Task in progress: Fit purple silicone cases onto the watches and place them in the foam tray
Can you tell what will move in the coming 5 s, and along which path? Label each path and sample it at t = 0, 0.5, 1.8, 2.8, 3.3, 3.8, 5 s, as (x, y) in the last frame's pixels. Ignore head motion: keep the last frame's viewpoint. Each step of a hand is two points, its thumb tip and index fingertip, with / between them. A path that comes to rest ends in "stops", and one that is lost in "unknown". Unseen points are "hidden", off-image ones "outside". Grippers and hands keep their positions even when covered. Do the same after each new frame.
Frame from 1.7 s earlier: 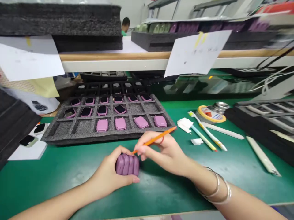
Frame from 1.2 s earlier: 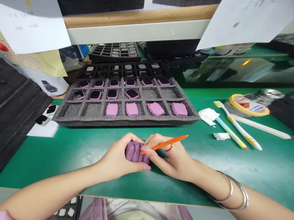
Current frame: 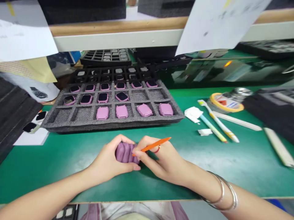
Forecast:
orange plastic pry stick: (153, 145) (184, 138) stops
small white wipe: (205, 132) (205, 131) (130, 152) hidden hidden hidden hidden
stack of purple watches: (127, 153) (127, 152) (126, 151) (107, 149) (96, 149) (105, 144) (105, 145)
left hand: (140, 168)/(131, 148) (139, 165)/(132, 146) (140, 166)/(131, 146) (121, 170)/(109, 131) (104, 140)/(109, 125) (124, 161)/(115, 127) (122, 155)/(120, 133)
right hand: (140, 147)/(143, 157) (203, 126)/(204, 130) (132, 150)/(132, 156) (158, 132)/(155, 110) (94, 157)/(73, 109) (97, 160)/(89, 106) (101, 154)/(87, 116)

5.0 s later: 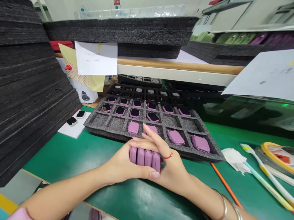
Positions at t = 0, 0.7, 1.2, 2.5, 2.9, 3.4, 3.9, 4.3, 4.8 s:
stack of purple watches: (145, 159) (146, 167) (151, 160) (143, 162) (142, 164) (145, 167) (141, 157) (141, 160) (138, 162)
left hand: (163, 177)/(158, 152) (162, 182)/(159, 157) (165, 198)/(147, 125) (160, 175)/(153, 151) (158, 179)/(155, 153) (156, 176)/(159, 156) (150, 153)/(155, 154) (138, 148)/(152, 150) (128, 144)/(149, 149)
right hand: (135, 166)/(140, 129) (167, 135)/(140, 127) (136, 172)/(153, 118) (137, 167)/(149, 130) (174, 150)/(159, 115) (135, 179)/(135, 129) (138, 167)/(138, 135) (176, 147)/(180, 153) (166, 167)/(173, 142)

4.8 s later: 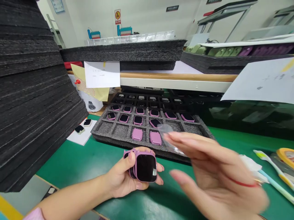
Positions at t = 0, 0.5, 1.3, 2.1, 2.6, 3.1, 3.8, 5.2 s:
stack of purple watches: (142, 166) (140, 164) (140, 161) (140, 161) (142, 167) (140, 164) (135, 162) (141, 165)
purple smartwatch: hidden hidden (159, 141) (175, 126) stops
purple smartwatch: hidden hidden hidden hidden hidden hidden (151, 162) (193, 129)
left hand: (132, 149)/(152, 154) (135, 154)/(149, 155) (144, 150)/(152, 153) (139, 142)/(150, 160) (139, 144)/(155, 160) (138, 146)/(151, 159) (142, 147)/(153, 161) (141, 146)/(154, 163)
right hand: (167, 170)/(170, 146) (155, 183)/(143, 175) (160, 145)/(157, 129) (143, 165)/(148, 168) (176, 152)/(178, 145) (151, 187)/(138, 183) (153, 166)/(146, 148) (147, 174)/(148, 156)

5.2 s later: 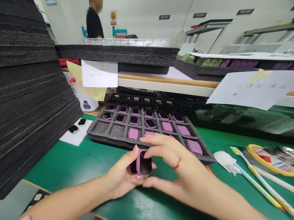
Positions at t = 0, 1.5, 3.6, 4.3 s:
left hand: (140, 144)/(151, 160) (140, 146)/(151, 155) (147, 148)/(149, 154) (142, 143)/(159, 152)
right hand: (146, 170)/(146, 153) (151, 181)/(141, 172) (142, 182)/(149, 161) (166, 139)/(168, 135)

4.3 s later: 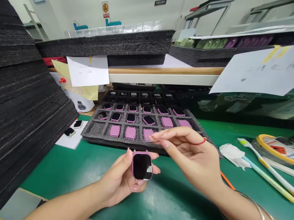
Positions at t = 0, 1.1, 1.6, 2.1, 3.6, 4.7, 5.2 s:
purple smartwatch: (142, 166) (139, 164) (138, 166) (97, 126) (98, 129) stops
stack of purple watches: hidden hidden hidden hidden (128, 119) (143, 157) (147, 163)
left hand: (135, 147)/(156, 155) (132, 150)/(146, 161) (130, 142)/(146, 162) (144, 151)/(144, 169) (149, 163)/(150, 179) (130, 143)/(145, 148) (132, 148)/(146, 154)
right hand: (161, 141)/(163, 137) (141, 187)/(132, 168) (137, 179)/(133, 153) (93, 133)/(94, 122) (127, 124)/(126, 119) (130, 168)/(131, 137) (132, 174)/(137, 130)

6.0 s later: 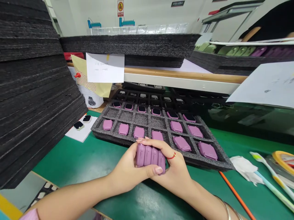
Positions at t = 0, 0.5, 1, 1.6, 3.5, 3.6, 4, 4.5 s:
stack of purple watches: (150, 158) (149, 158) (145, 158) (132, 150) hidden hidden (131, 147) (143, 158)
left hand: (164, 167)/(153, 145) (165, 168)/(153, 145) (146, 143)/(149, 148) (139, 140)/(140, 138) unknown
right hand: (141, 161)/(142, 144) (142, 161)/(141, 145) (145, 161)/(152, 141) (142, 133)/(131, 122) (87, 95)/(87, 97) (91, 98)/(90, 100) (130, 112)/(133, 114) (143, 121)/(146, 125)

